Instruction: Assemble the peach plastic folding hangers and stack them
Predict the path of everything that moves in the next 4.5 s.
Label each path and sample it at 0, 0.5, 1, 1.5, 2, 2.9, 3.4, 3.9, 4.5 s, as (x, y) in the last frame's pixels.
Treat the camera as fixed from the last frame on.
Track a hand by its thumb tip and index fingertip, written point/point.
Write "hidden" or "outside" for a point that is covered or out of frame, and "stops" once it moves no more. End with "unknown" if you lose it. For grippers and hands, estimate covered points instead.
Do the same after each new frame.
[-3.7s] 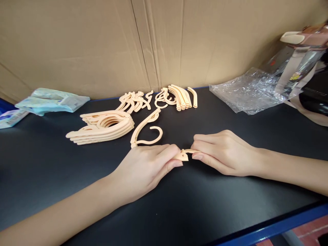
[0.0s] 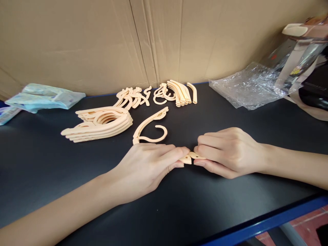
peach hanger extension piece: (196, 156) (196, 158) (200, 156) (198, 159) (197, 161) (199, 182) (197, 152) stops
left hand: (182, 160)/(187, 157) (180, 160)/(188, 156) (179, 162)/(189, 154) (182, 166)/(191, 158) (185, 164)/(191, 160) (182, 164)/(188, 158) (181, 163)/(190, 145) (182, 164)/(190, 155) (180, 163)/(190, 152)
right hand: (197, 161)/(205, 158) (195, 162)/(205, 158) (201, 160)/(207, 160) (198, 165)/(208, 161) (198, 167)/(207, 161) (205, 189)/(213, 176) (202, 156)/(205, 161) (197, 160)/(203, 163) (199, 159)/(206, 162)

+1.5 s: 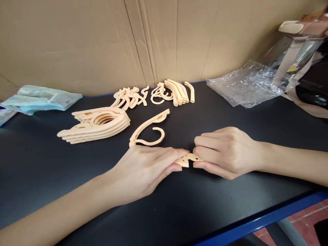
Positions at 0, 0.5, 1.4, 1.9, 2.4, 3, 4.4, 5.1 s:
peach folding hanger: (146, 143) (148, 144) (146, 141) (144, 142) (146, 141) (144, 141) (146, 142) (160, 138)
peach hanger extension piece: (195, 158) (194, 160) (196, 181) (194, 152) (193, 155) (194, 154) (195, 159) (184, 148)
left hand: (179, 165)/(188, 157) (181, 164)/(188, 159) (178, 163)/(185, 158) (177, 163)/(187, 144) (179, 164)/(187, 154) (177, 162)/(187, 152) (178, 162)/(184, 155) (171, 168)/(186, 167)
right hand: (195, 164)/(205, 160) (195, 166)/(204, 160) (201, 188)/(210, 175) (198, 156)/(202, 160) (194, 159)/(201, 162) (196, 158)/(203, 161) (191, 166)/(202, 160) (192, 156)/(189, 142)

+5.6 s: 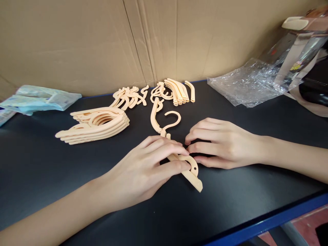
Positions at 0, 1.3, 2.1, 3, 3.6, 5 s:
peach folding hanger: (169, 140) (161, 147) (166, 154) (193, 159) (192, 164) (182, 140)
peach hanger extension piece: (190, 161) (183, 159) (180, 151) (178, 157) (178, 166) (171, 145)
left hand: (175, 166)/(190, 168) (183, 172)/(178, 153) (158, 139)/(166, 122) (179, 168)/(180, 130) (180, 181)/(184, 128) (172, 152)/(170, 125)
right hand: (194, 159)/(192, 154) (199, 156)/(194, 156) (192, 156)/(196, 150) (196, 140)/(189, 140) (198, 177)/(181, 146) (195, 125)/(185, 116)

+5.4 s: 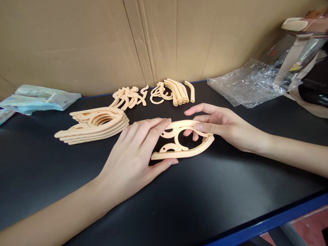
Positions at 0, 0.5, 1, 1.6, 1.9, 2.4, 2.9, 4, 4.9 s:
peach folding hanger: (182, 141) (183, 145) (183, 144) (182, 141) (181, 141) (152, 125) (92, 106) (97, 118) (95, 120)
peach hanger extension piece: (171, 146) (173, 151) (172, 151) (171, 149) (169, 149) (138, 135) (75, 114) hidden hidden
left hand: (172, 152)/(170, 121) (174, 160)/(181, 129) (173, 157)/(174, 124) (172, 152)/(167, 121) (168, 151)/(165, 123) (141, 141)/(136, 110) (75, 119)/(78, 97) (77, 130)/(82, 108) (83, 134)/(83, 103)
right hand: (193, 127)/(185, 117) (193, 129)/(184, 119) (193, 131)/(183, 121) (193, 126)/(189, 139) (193, 128)/(190, 141) (209, 103)/(186, 133) (203, 110)/(184, 135) (200, 114)/(185, 137) (200, 115)/(185, 137)

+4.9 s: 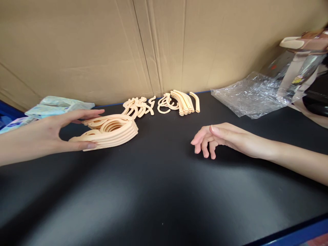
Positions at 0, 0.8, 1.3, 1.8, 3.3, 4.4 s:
pair of peach hanger extension pieces: hidden hidden hidden (142, 107) (142, 107) (176, 146)
right hand: (208, 127)/(193, 146) (207, 128)/(193, 147) (207, 128)/(194, 148) (207, 129)/(193, 147) (141, 108)/(147, 107) (176, 145)/(181, 150)

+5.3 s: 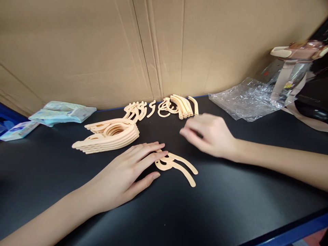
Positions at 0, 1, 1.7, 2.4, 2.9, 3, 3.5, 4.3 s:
pair of curved peach hanger arms: (193, 105) hidden (187, 147) (184, 150) stops
peach hanger hook: hidden hidden hidden (166, 107) (166, 106) (166, 106) (164, 123) (180, 135)
left hand: (156, 172)/(168, 156) (156, 171)/(169, 155) (154, 170)/(172, 161) (155, 177)/(171, 161) (158, 181)/(171, 156) (158, 181)/(170, 155) (157, 179)/(171, 159) (159, 178)/(171, 153)

